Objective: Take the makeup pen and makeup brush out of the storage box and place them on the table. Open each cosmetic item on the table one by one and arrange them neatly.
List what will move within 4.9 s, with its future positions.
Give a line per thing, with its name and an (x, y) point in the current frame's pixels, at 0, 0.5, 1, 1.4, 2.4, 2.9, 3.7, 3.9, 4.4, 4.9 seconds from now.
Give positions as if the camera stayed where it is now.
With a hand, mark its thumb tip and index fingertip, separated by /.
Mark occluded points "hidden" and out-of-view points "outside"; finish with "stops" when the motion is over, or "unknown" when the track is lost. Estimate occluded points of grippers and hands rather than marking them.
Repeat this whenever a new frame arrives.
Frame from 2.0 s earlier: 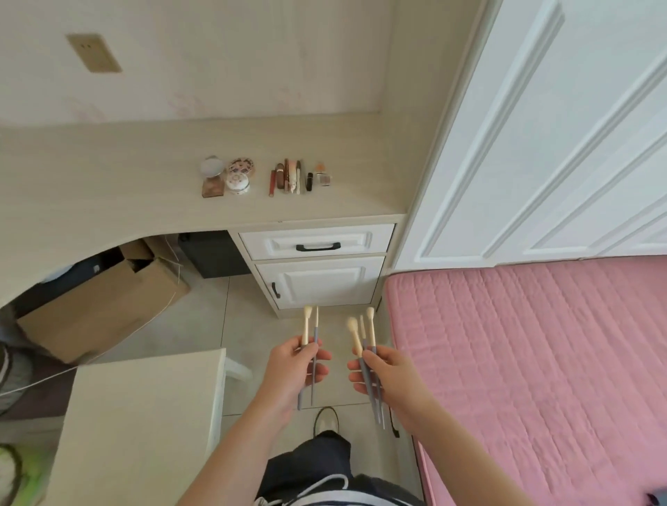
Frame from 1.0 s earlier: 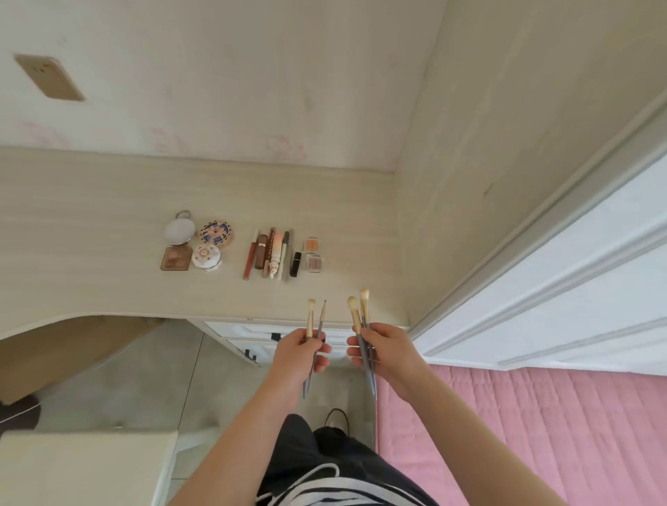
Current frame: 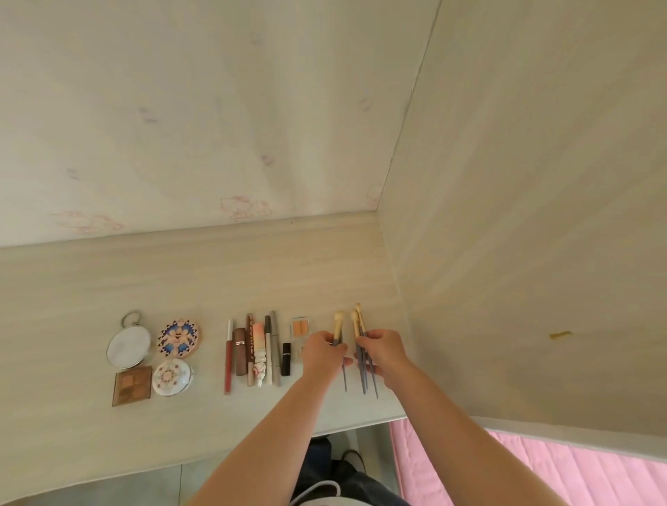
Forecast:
pair of gray-handled makeup brushes: (341, 346) (332, 333) (337, 333) (342, 341) stops
round white and silver compact with ring: (129, 346) (129, 346) (129, 346) (129, 346) (129, 346) (129, 346) (129, 346) (129, 346) (132, 347) (115, 339)
left hand: (343, 346)/(343, 345) (337, 338)/(338, 339) (331, 340)/(335, 344) (331, 345)/(330, 344) (291, 454)/(284, 426) (199, 454)/(193, 431) (75, 376)/(80, 358) (94, 364)/(93, 349) (115, 355)/(115, 349) (102, 341)/(99, 334)
right hand: (357, 341)/(354, 342) (361, 334)/(357, 333) (376, 338)/(376, 329) (374, 346)/(368, 337) (352, 426)/(344, 406) (263, 419)/(256, 397) (137, 343)/(144, 326) (139, 336)/(152, 316) (137, 342)/(155, 332) (126, 323)/(133, 331)

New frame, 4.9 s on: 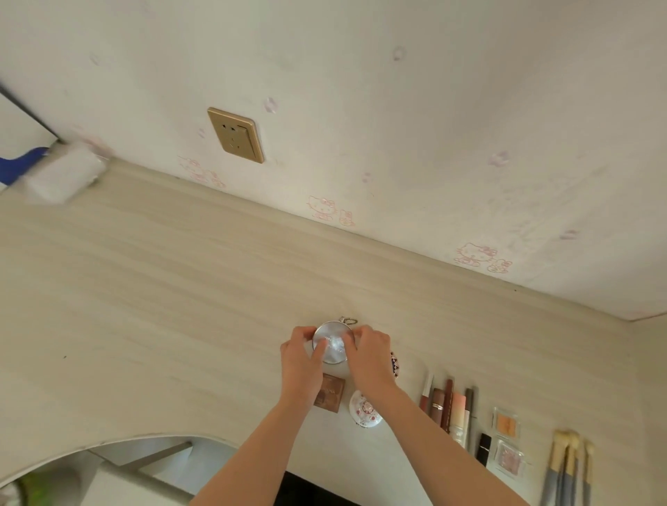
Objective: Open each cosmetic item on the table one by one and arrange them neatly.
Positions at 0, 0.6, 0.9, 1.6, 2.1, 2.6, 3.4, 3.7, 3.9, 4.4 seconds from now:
round white and silver compact with ring: (332, 342) (299, 317) (258, 305) (226, 293) (244, 297) (215, 327) (195, 331) stops
left hand: (323, 339)/(321, 330) (292, 322)/(295, 300) (245, 330)/(257, 287) (214, 311)/(230, 280) (235, 321)/(247, 283) (210, 351)/(222, 303) (191, 352)/(202, 317) (195, 349)/(201, 315) (196, 349)/(204, 314) (190, 352)/(204, 311)
right hand: (347, 333)/(346, 340) (317, 306)/(316, 304) (279, 300)/(281, 293) (224, 308)/(237, 282) (241, 315)/(248, 281) (208, 347)/(219, 310) (187, 349)/(203, 315) (189, 344)/(203, 313) (180, 348)/(201, 315) (191, 346)/(199, 317)

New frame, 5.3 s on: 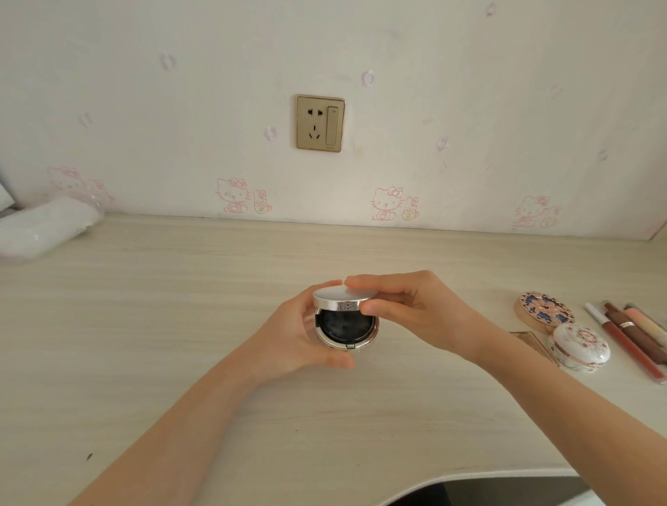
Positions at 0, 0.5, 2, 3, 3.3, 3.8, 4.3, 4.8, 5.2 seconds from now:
round white and silver compact with ring: (346, 321) (347, 343) (348, 340) (332, 286) (321, 260) (313, 247) stops
left hand: (354, 367)/(351, 287) (357, 387)/(348, 298) (346, 375)/(321, 323) (330, 300)/(324, 274) (318, 271)/(314, 252) (310, 258)/(308, 244) (310, 275)/(307, 257) (444, 309)/(446, 298) (519, 301)/(512, 291)
right hand: (363, 308)/(347, 285) (365, 336)/(349, 308) (370, 307)/(362, 291) (338, 299)/(339, 278) (326, 270)/(328, 255) (317, 256)/(322, 245) (358, 274)/(363, 250) (505, 310)/(503, 290) (565, 299)/(561, 289)

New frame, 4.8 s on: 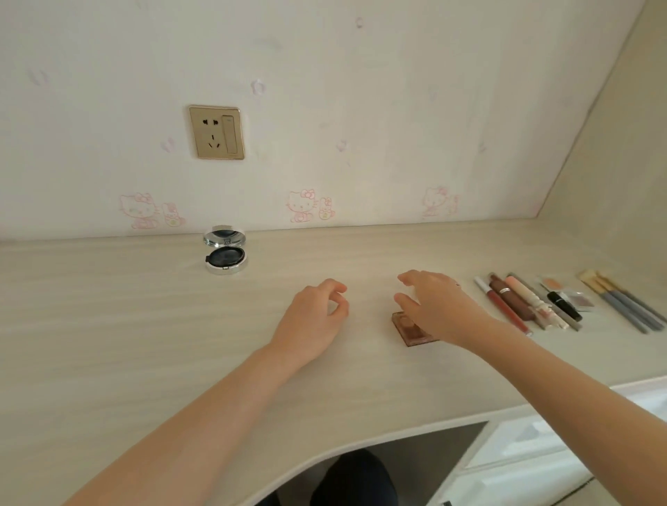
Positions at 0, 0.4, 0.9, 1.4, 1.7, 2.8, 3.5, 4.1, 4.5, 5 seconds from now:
rose-gold compact with blue pattern: (438, 287) (438, 287) (434, 286) (429, 272) (413, 257) (276, 287) (277, 291) (266, 291) (289, 297) (291, 320)
left hand: (344, 298)/(347, 288) (414, 282)/(411, 274) (434, 282)/(420, 283) (421, 271)/(413, 251) (403, 261)/(392, 240) (253, 276)/(277, 274) (253, 283)/(276, 275) (248, 279)/(275, 275) (269, 304)/(266, 282) (284, 337)/(284, 311)
right hand: (397, 291)/(399, 274) (452, 276)/(452, 267) (448, 280)/(455, 283) (447, 262)/(447, 259) (432, 245)/(427, 238) (284, 304)/(279, 266) (263, 321)/(260, 271) (263, 306)/(254, 267) (283, 305)/(268, 283) (285, 318)/(283, 296)

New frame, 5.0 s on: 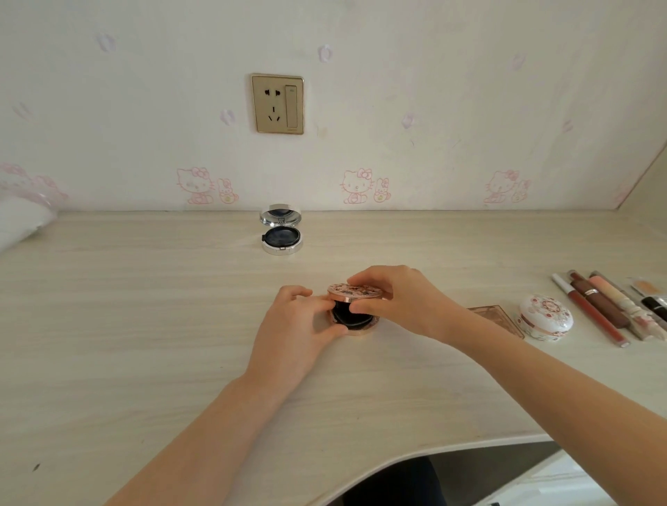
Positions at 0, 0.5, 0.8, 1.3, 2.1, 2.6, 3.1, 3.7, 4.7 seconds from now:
rose-gold compact with blue pattern: (354, 309) (355, 306) (355, 304) (355, 305) (353, 300) (342, 267) (331, 236) stops
left hand: (347, 326)/(348, 298) (348, 325)/(338, 302) (349, 327)/(336, 305) (347, 325)/(340, 304) (349, 319)/(344, 299) (340, 276)/(331, 267) (319, 255)/(312, 257) (318, 248)/(309, 249) (445, 290)/(444, 280)
right hand: (350, 306)/(346, 283) (354, 273)/(348, 284) (355, 268)/(356, 282) (356, 278)/(350, 279) (358, 322)/(359, 294) (350, 282)/(347, 263) (338, 251)/(336, 236) (336, 247)/(333, 232) (514, 284)/(505, 271)

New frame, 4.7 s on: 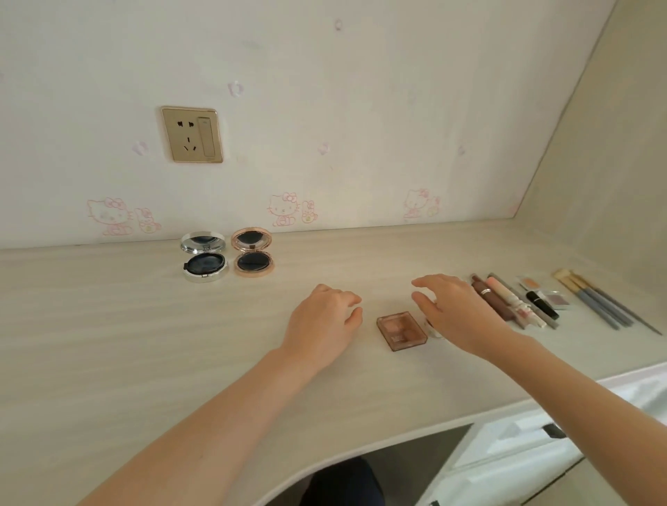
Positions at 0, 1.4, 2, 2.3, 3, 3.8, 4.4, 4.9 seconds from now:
white floral domed compact: (434, 329) (451, 317) (418, 301) (366, 303) (275, 310) (275, 316) (275, 314) (282, 318)
left hand: (357, 303)/(359, 294) (445, 318)/(436, 304) (416, 308)/(408, 278) (364, 320)/(358, 288) (269, 306)/(279, 295) (270, 315)/(278, 298) (268, 314)/(279, 301) (282, 341)/(274, 299)
right hand: (417, 292)/(412, 280) (456, 309)/(455, 302) (427, 288)/(421, 288) (380, 285)/(369, 289) (284, 321)/(277, 285) (279, 341)/(274, 291) (283, 333)/(273, 284) (277, 305)/(278, 298)

